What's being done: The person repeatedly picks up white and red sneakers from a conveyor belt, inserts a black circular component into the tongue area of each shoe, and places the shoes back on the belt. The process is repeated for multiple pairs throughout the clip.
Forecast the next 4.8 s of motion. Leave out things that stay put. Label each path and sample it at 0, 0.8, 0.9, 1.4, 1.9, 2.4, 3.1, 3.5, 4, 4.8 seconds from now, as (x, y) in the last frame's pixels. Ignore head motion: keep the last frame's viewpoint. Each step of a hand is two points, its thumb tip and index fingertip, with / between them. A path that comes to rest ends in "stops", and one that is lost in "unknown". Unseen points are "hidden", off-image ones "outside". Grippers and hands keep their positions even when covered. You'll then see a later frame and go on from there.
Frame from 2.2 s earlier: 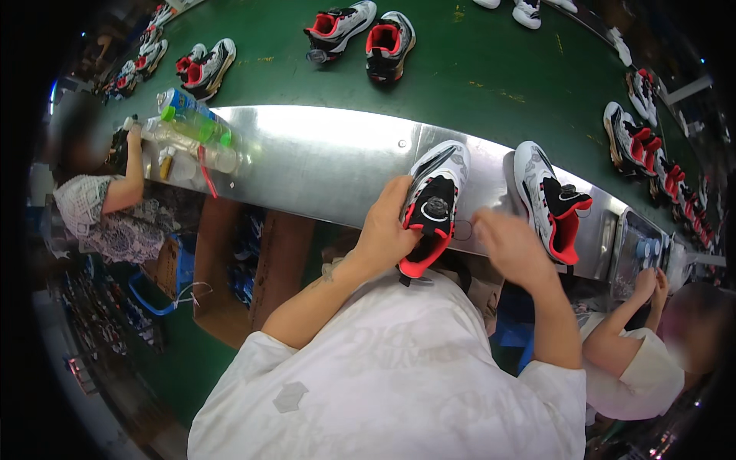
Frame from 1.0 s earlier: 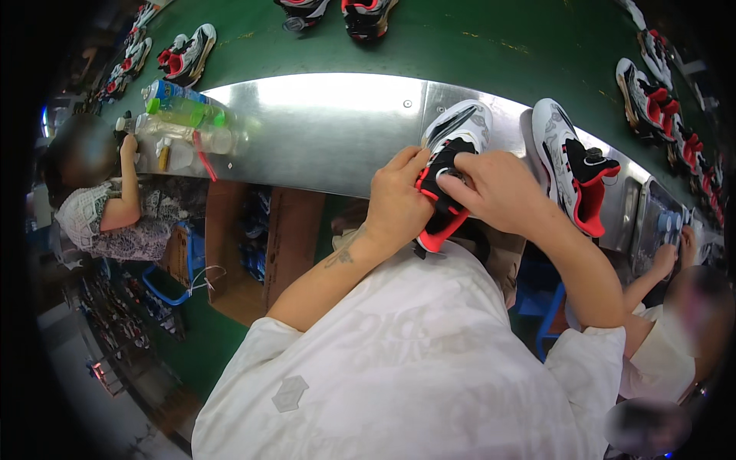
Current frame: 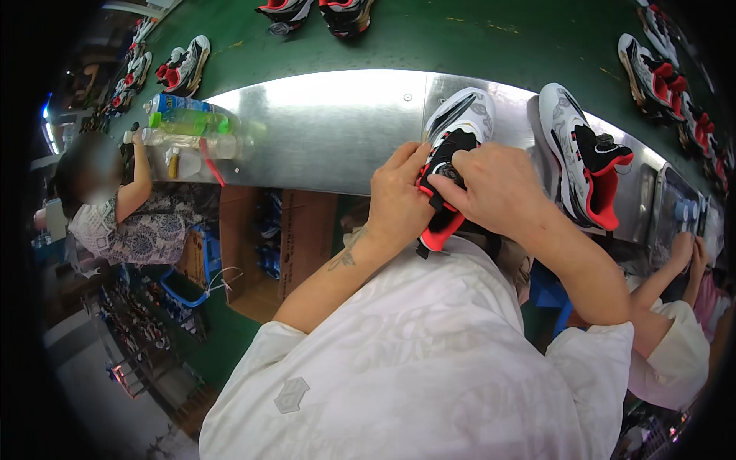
white, black and red sneaker: (453, 167) (446, 165) (447, 164) (449, 166) (451, 164) (451, 162) (427, 150) (339, 113) (383, 117) (383, 117)
white, black and red sneaker: (581, 155) (581, 155) (581, 155) (581, 155) (581, 155) (581, 155) (581, 155) (582, 162) (475, 137) (479, 144)
left hand: (438, 181)/(437, 145) (434, 188)/(434, 141) (433, 188)/(432, 140) (435, 187)/(431, 138) (436, 191)/(433, 140) (438, 191)/(432, 142) (404, 167)/(408, 132) (312, 134)/(311, 98) (438, 153)/(437, 146) (481, 174)/(493, 171)
right hand: (441, 182)/(464, 173) (441, 191)/(459, 167) (439, 188)/(468, 175) (457, 193)/(466, 170) (432, 175)/(461, 175) (432, 168)/(467, 178) (498, 156)/(512, 144) (604, 178)/(587, 152) (477, 149)/(465, 140) (494, 175)/(510, 159)

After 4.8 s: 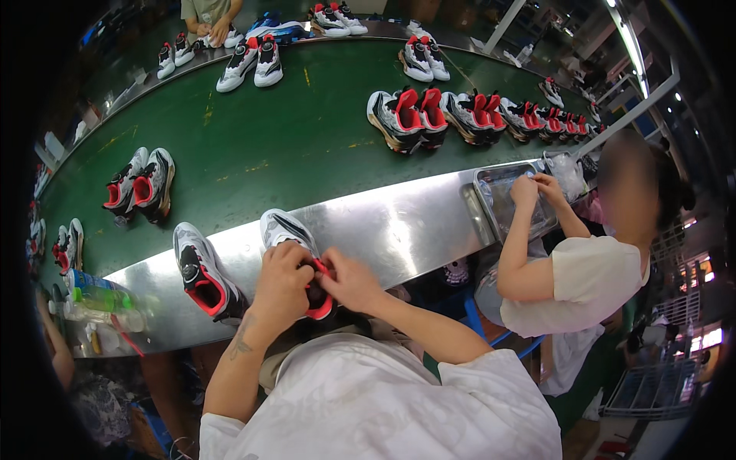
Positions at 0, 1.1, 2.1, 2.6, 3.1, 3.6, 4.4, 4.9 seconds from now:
white, black and red sneaker: (297, 262) (313, 264) (328, 265) stops
left hand: (304, 283)/(310, 277) (301, 281)/(289, 261) (318, 286)/(309, 260) (322, 286)/(310, 260) (323, 289)/(311, 260) (327, 291)/(313, 268) (330, 289)/(314, 269) unknown
right hand: (319, 278)/(326, 261) (310, 278)/(317, 261) (321, 281)/(342, 266) (318, 278)/(334, 262) (327, 279)/(343, 265) (324, 280)/(336, 262) (331, 277)/(332, 262) (342, 265)/(337, 256)

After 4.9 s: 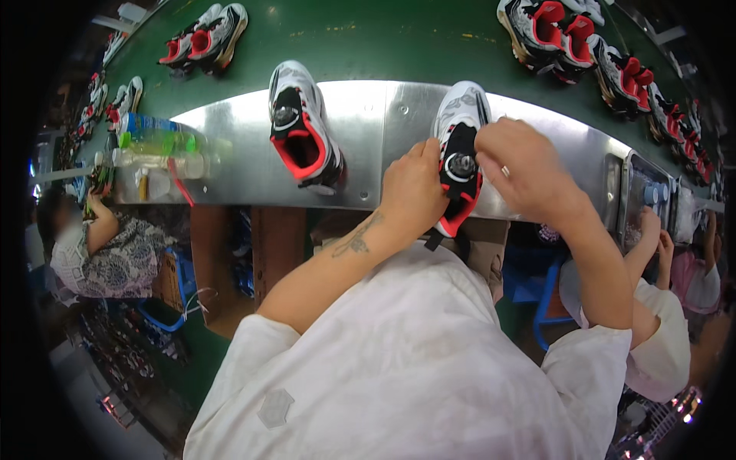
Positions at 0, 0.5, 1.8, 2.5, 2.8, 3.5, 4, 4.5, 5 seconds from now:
white, black and red sneaker: (302, 125) (302, 125) (294, 6) (248, 8) stops
white, black and red sneaker: (460, 159) (460, 159) outside outside stops
white, black and red sneaker: (529, 32) (529, 32) (529, 32) (524, 61) (503, 120) (495, 128) (460, 151) (448, 153) (449, 176)
white, black and red sneaker: (573, 44) (573, 44) (573, 44) (576, 85) (583, 186) (614, 214) stops
right hand: (476, 170)/(475, 156) (451, 176)/(466, 158) (329, 56)/(327, 30) (527, 108)/(527, 76) (531, 235)/(532, 173) (503, 128)/(490, 119) (474, 180)/(491, 130) (476, 193)/(479, 181) (461, 177)/(465, 174)

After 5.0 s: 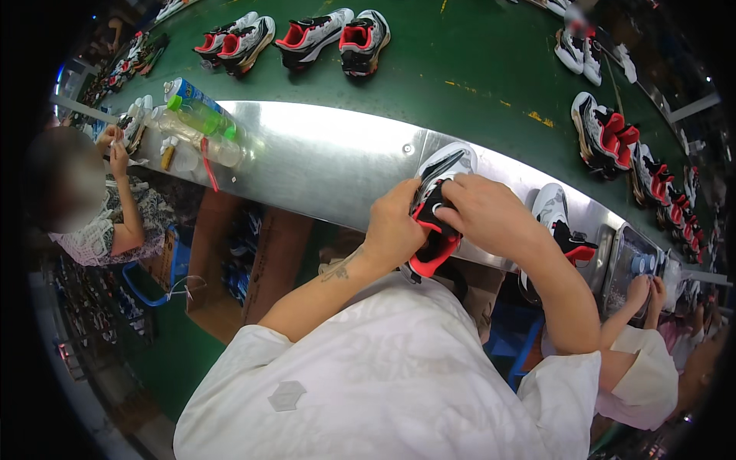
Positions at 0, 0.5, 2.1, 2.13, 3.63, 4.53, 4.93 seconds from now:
white, black and red sneaker: (438, 209) (445, 211) (450, 216) (451, 216) (456, 215) (383, 167) (383, 167)
white, black and red sneaker: (557, 230) (557, 230) (557, 230) (557, 230) (557, 230) (489, 213) (493, 216)
left hand: (427, 216)/(423, 185) (426, 214)/(434, 190) (429, 223)/(436, 192) (429, 224)/(437, 192) (431, 225)/(441, 192) (455, 240)/(452, 231) (481, 237)/(492, 232)
right hand: (447, 211)/(451, 210) (445, 228)/(458, 218) (444, 229)/(462, 216) (444, 229)/(463, 217) (465, 246)/(472, 206) (478, 234)/(463, 214) (480, 244)/(496, 221)

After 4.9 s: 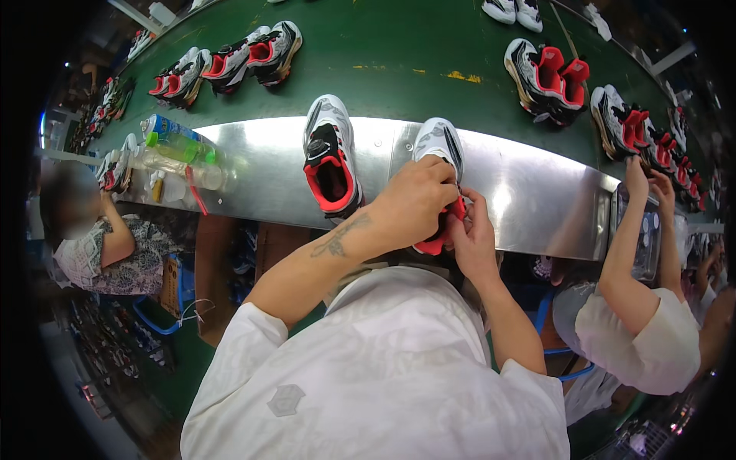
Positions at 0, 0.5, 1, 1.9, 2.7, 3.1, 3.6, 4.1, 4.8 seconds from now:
white, black and red sneaker: (331, 156) (331, 156) (331, 156) (331, 156) (331, 156) (331, 156) (331, 156) (331, 156) (351, 151)
white, black and red sneaker: (438, 184) (434, 195) (438, 198) (446, 198) (450, 191) (452, 194) (448, 197) (449, 198) (405, 131)
left hand: (437, 209)/(448, 202) (427, 210)/(400, 162) (424, 208)/(430, 184) (422, 214)/(431, 182) (430, 217)/(428, 177) (434, 224)/(432, 182) (429, 225)/(431, 180) (429, 228)/(433, 180) (301, 153)/(318, 143)
right hand: (445, 219)/(459, 195) (475, 201)/(470, 193) (436, 213)/(452, 197) (434, 217)/(452, 205) (440, 221)/(449, 201) (449, 221)/(460, 201) (437, 222)/(460, 210) (431, 206)/(461, 222) (383, 208)/(369, 182)

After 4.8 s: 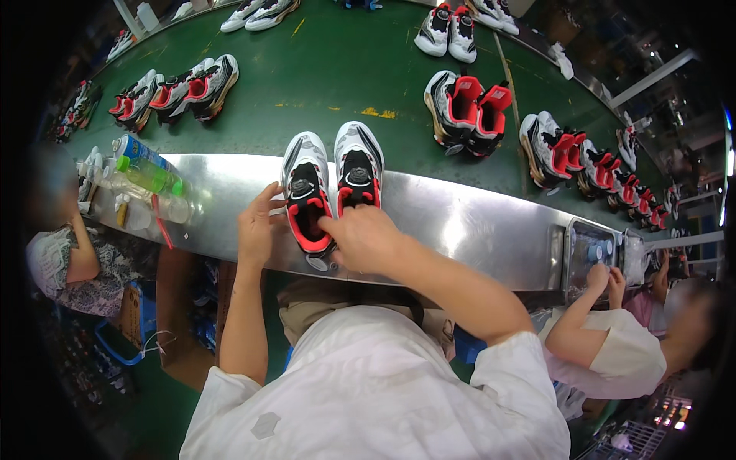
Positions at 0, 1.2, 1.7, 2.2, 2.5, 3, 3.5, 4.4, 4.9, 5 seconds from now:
white, black and red sneaker: (308, 195) (295, 95) stops
white, black and red sneaker: (359, 178) (337, 86) stops
white, black and red sneaker: (452, 110) (432, 221) (413, 269) (434, 261) (420, 252) (428, 264) (428, 262) (430, 259) stops
white, black and red sneaker: (489, 120) (490, 237) (514, 254) stops
left hand: (261, 195)/(276, 184) (415, 229)/(391, 202) (405, 250)/(400, 247) (410, 264)/(440, 233) (410, 269)/(419, 265) (396, 257)/(394, 230) (397, 261)/(404, 232) (396, 265)/(403, 232) (394, 260)/(404, 231) (392, 261)/(402, 232)
right hand: (338, 250)/(324, 225) (467, 293)/(462, 239) (428, 254)/(410, 228) (420, 280)/(452, 229) (424, 264)/(434, 258) (436, 254)/(422, 233) (409, 262)/(423, 249) (409, 263)/(426, 251) stops

